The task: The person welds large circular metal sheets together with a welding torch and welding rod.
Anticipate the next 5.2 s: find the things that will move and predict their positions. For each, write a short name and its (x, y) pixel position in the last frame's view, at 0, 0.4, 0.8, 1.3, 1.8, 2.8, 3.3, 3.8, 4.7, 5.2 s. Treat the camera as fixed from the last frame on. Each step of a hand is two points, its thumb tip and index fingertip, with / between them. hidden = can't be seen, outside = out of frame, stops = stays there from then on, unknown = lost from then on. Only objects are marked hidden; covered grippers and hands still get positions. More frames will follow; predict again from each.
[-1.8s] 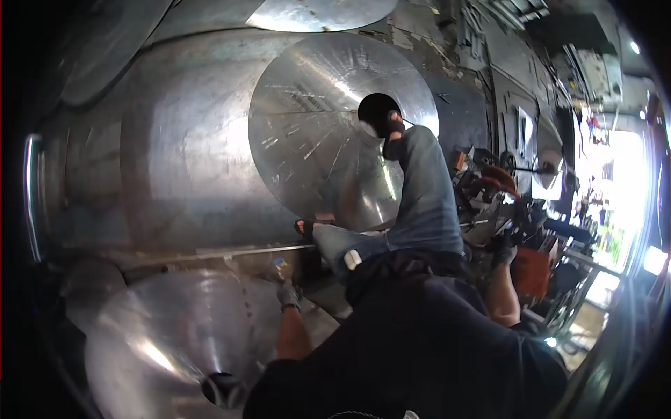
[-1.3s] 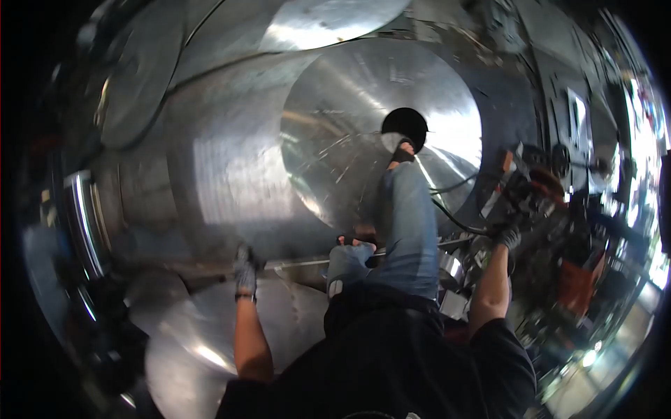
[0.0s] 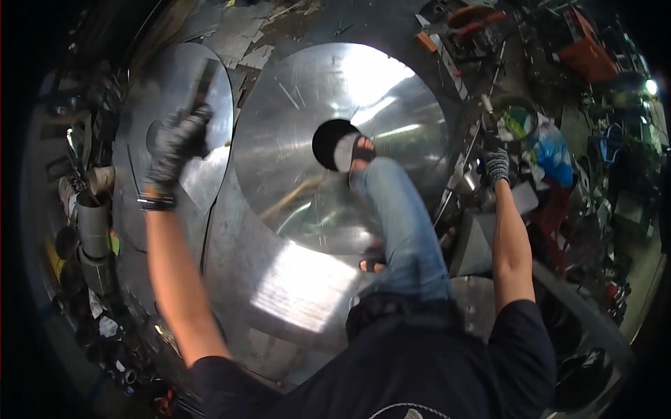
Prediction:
MIG welding torch: (491, 131) (457, 96) (496, 199) (494, 233) (524, 170) (423, 114) (428, 105) (433, 94) hidden hidden
flat metal strip: (206, 82) (177, 168) (169, 222) outside (333, 38) hidden hidden hidden hidden hidden
left hand: (208, 117)/(212, 122) (188, 176)/(191, 172) (173, 230)/(172, 237) outside (338, 42)/(321, 51) (368, 98)/(366, 94) unknown
right hand: (474, 154)/(481, 148) (460, 112)/(462, 105) (490, 199)/(491, 200) (482, 219)/(483, 227) (520, 170)/(521, 175) (419, 114)/(422, 113) unknown

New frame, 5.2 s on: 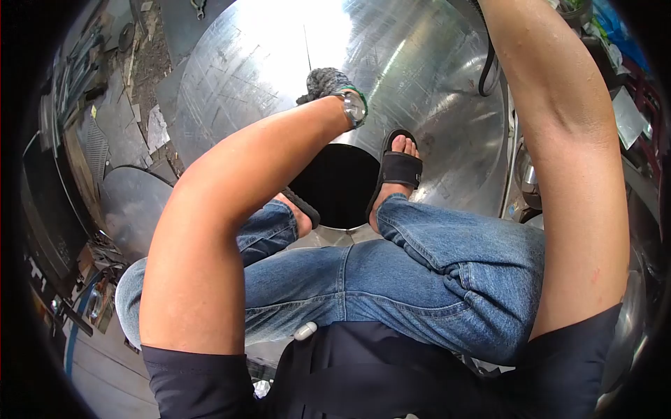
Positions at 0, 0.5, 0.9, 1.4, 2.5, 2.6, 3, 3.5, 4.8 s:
MIG welding torch: hidden hidden outside outside outside outside outside hidden (368, 10)

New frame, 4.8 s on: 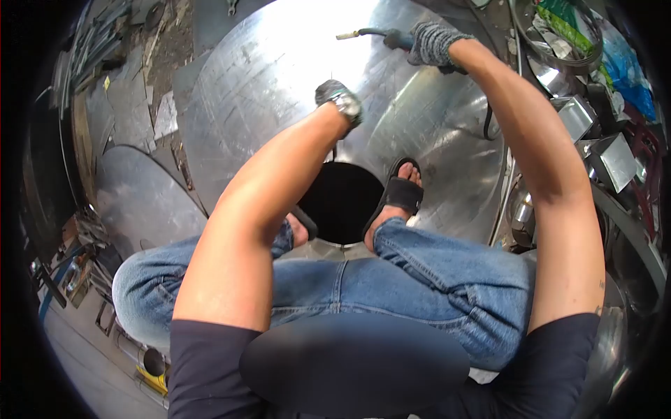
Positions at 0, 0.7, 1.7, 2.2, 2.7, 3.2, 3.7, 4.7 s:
MIG welding torch: (398, 41) (415, 45) (420, 40) (404, 57) (410, 64) (401, 61) (417, 25) (443, 24)
left hand: (331, 120)/(332, 111) (312, 122)/(312, 113) (306, 137)/(311, 125) (305, 131)/(318, 116) (300, 127)/(312, 115) (305, 121)/(321, 111) (306, 121)/(319, 111) (342, 124)/(345, 119)
right hand: (413, 53)/(422, 48) (426, 63)/(438, 64) (431, 59)/(436, 54) (414, 74)/(422, 73) (421, 76)/(429, 81) (408, 77)/(421, 73) (417, 46)/(436, 45) (432, 45)/(449, 42)

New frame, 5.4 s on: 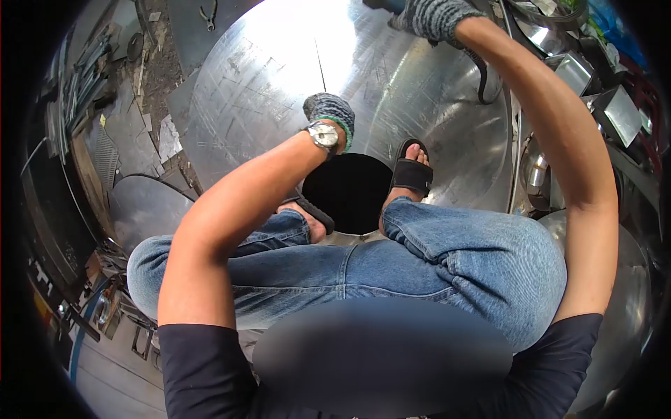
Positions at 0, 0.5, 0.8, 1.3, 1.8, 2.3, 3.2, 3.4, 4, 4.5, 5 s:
MIG welding torch: (388, 4) (420, 34) (409, 69) (410, 96) (429, 66) (398, 34) (432, 63) (408, 47) (412, 48) (396, 57) (385, 65)
flat metal strip: hidden (334, 140) (338, 140) (339, 113) (263, 51) (308, 104) hidden hidden hidden hidden hidden
left hand: (334, 132)/(334, 125) (317, 143)/(315, 130) (322, 137)/(322, 126) (323, 104)/(323, 95) (241, 75)/(223, 62) (304, 122)/(294, 97) (330, 113)/(325, 102) (322, 113)/(321, 104) (334, 110)/(334, 106) (324, 126)/(323, 123) (310, 129)/(310, 124)
right hand: (392, 11)/outside (426, 55)/(416, 38) (411, 85)/(425, 74) (411, 113)/(424, 103) (422, 86)/(423, 68) (396, 62)/(407, 46) (419, 77)/(427, 63) (400, 67)/(407, 48) (394, 42)/(399, 22) (390, 73)/(388, 55) (383, 84)/(405, 83)

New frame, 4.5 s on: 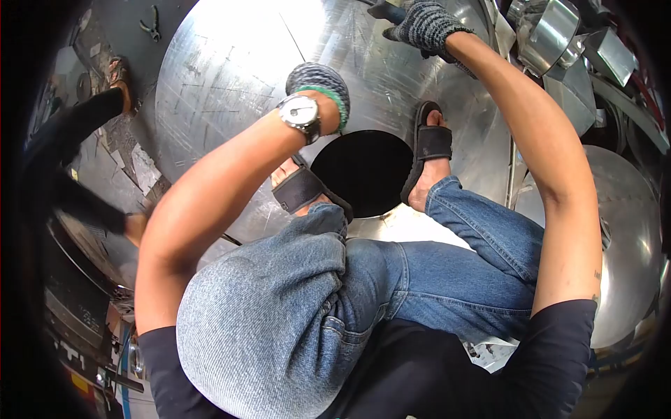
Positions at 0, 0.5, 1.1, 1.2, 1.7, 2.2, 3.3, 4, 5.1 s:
MIG welding torch: (390, 13) (377, 23) (364, 32) (362, 34) (360, 29) (357, 28) (362, 26) (359, 28) (368, 3)
flat metal strip: hidden hidden (322, 105) (315, 104) (301, 97) hidden (306, 95) (306, 91) (304, 105)
left hand: (320, 109)/(316, 105) (305, 118)/(302, 111) (302, 119)/(298, 108) (295, 126)/(291, 110) (275, 115)/(277, 95) (309, 78)/(313, 74) (290, 106)/(289, 81) (283, 93)/(295, 78) (287, 122)/(284, 100)
right hand: (388, 32)/(378, 12) (379, 46)/(404, 42) (356, 40)/(378, 35) (358, 41)/(378, 37) (355, 38)/(377, 36) (359, 42)/(376, 36) (358, 35)/(377, 30) (348, 39)/(376, 32) (384, 21)/(393, 10)

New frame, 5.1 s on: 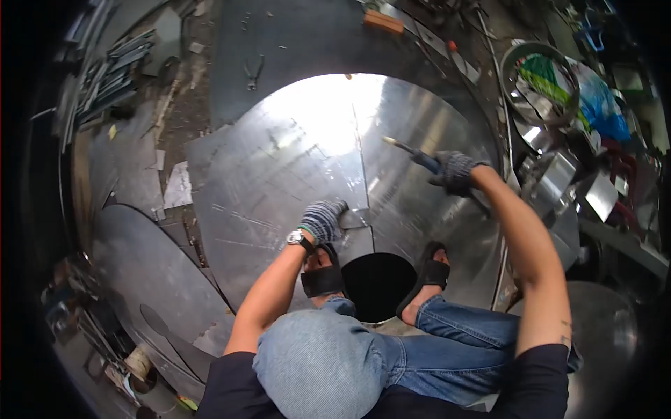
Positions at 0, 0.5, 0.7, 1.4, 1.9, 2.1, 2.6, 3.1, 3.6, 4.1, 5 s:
MIG welding torch: (426, 161) (395, 163) (384, 169) (354, 187) (384, 132) (401, 130) (479, 145) (478, 180) (486, 146) (473, 134) (455, 196)
left hand: (339, 226)/(342, 209) (342, 230)/(344, 209) (346, 229)/(344, 208) (346, 233)/(354, 207) (345, 228)/(341, 209) (344, 229)/(343, 210) (343, 231)/(340, 214) (345, 238)/(339, 217) (344, 237)/(338, 215) (349, 234)/(345, 223) (348, 233)/(341, 214)
right hand: (432, 179)/(439, 171) (398, 177)/(407, 170) (385, 173)/(395, 174) (344, 180)/(356, 192) (389, 147)/(402, 145) (403, 145)/(420, 144) (477, 169)/(492, 162) (480, 204)/(491, 190) (482, 161)/(487, 160) (471, 152)/(475, 156) (456, 212)/(463, 208)

